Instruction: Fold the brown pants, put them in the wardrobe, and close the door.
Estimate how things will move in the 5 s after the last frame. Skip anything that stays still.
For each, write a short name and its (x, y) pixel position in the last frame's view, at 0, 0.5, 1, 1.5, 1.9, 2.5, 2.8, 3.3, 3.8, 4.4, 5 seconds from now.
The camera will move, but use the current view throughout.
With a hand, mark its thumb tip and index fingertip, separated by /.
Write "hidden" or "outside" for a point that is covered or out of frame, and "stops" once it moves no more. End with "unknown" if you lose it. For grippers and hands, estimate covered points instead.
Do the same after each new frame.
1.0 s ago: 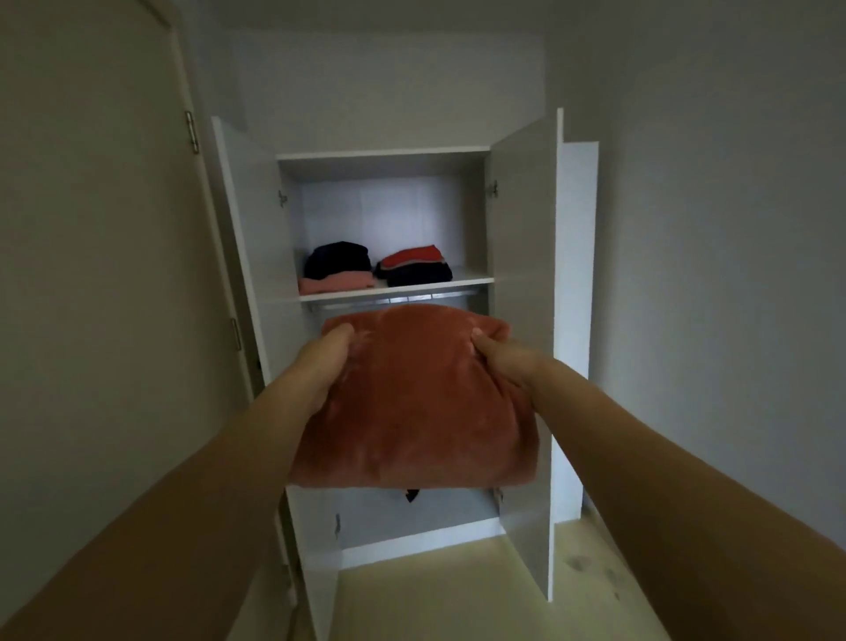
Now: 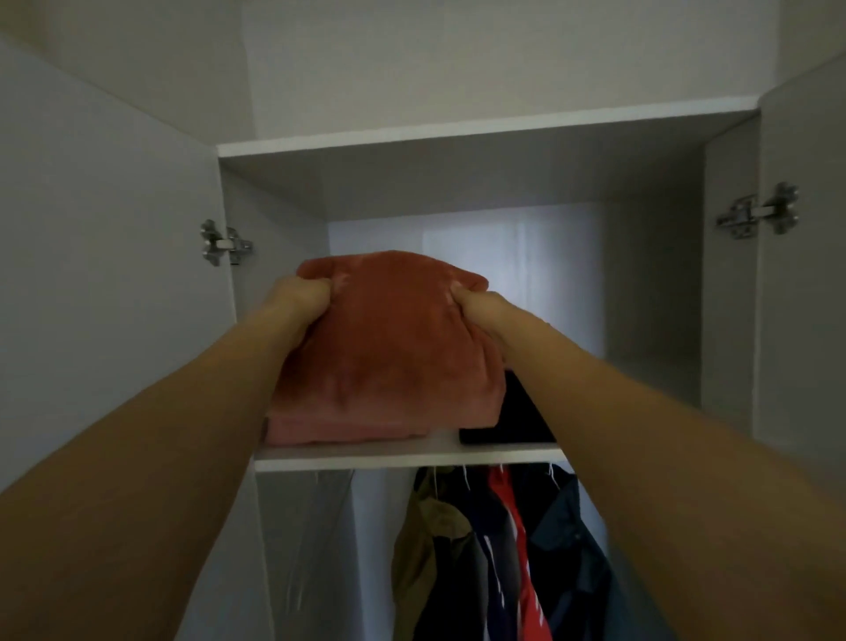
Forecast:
folded brown pants: (390, 344) (541, 381) (535, 394) (543, 389) stops
white wardrobe door with black knob: (112, 317) (112, 317) (112, 317) (112, 317) (112, 317) (25, 536) (324, 437) (386, 382) (375, 405) (385, 404) (385, 404)
white wardrobe door with black knob: (805, 317) (805, 317) (805, 317) (805, 317) (805, 317) (805, 317) (805, 317) (805, 317) (805, 317) (805, 317) outside
left hand: (341, 285)/(338, 294) (493, 344)/(484, 348) (486, 354)/(474, 366) (360, 353)/(354, 367) (11, 539)/outside (69, 639)/outside (456, 521)/(327, 447) (504, 404)/(413, 369) (512, 409)/(444, 366) outside outside
right hand: (452, 283)/(459, 301) (564, 336)/(574, 334) (567, 353)/(572, 350) (442, 315)/(439, 290) (139, 325)/(11, 271) outside (392, 313)/(377, 283) (485, 315)/(466, 275) (549, 308)/(534, 258) unknown

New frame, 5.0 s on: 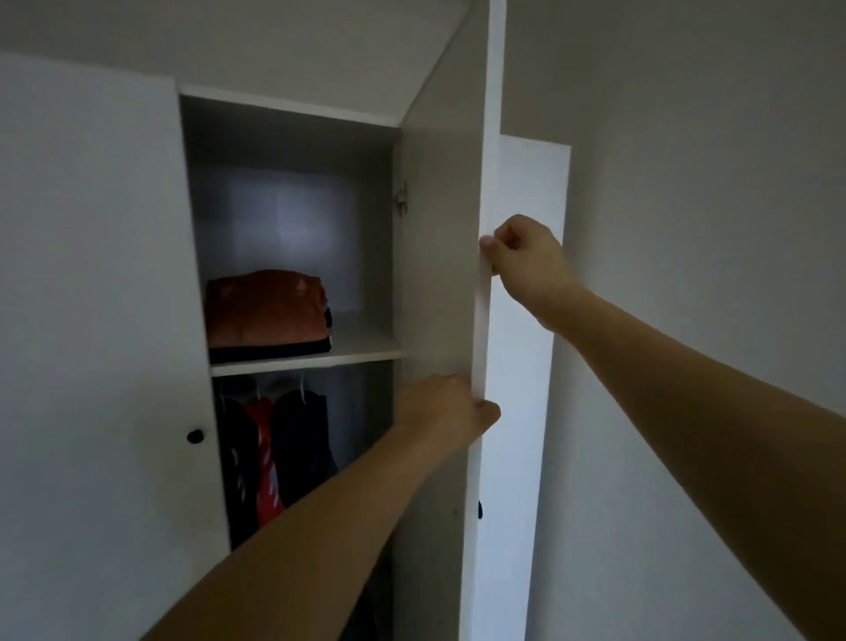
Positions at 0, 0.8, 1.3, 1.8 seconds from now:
white wardrobe door with black knob: (447, 330) (333, 314) (326, 305) (303, 303)
left hand: (488, 398)/(464, 419) (220, 356)/(187, 296) (221, 345)/(202, 292) (218, 335)/(201, 289)
right hand: (489, 234)/(494, 251) (255, 309)/(247, 251) (252, 300)/(259, 260) (244, 305)/(253, 268)

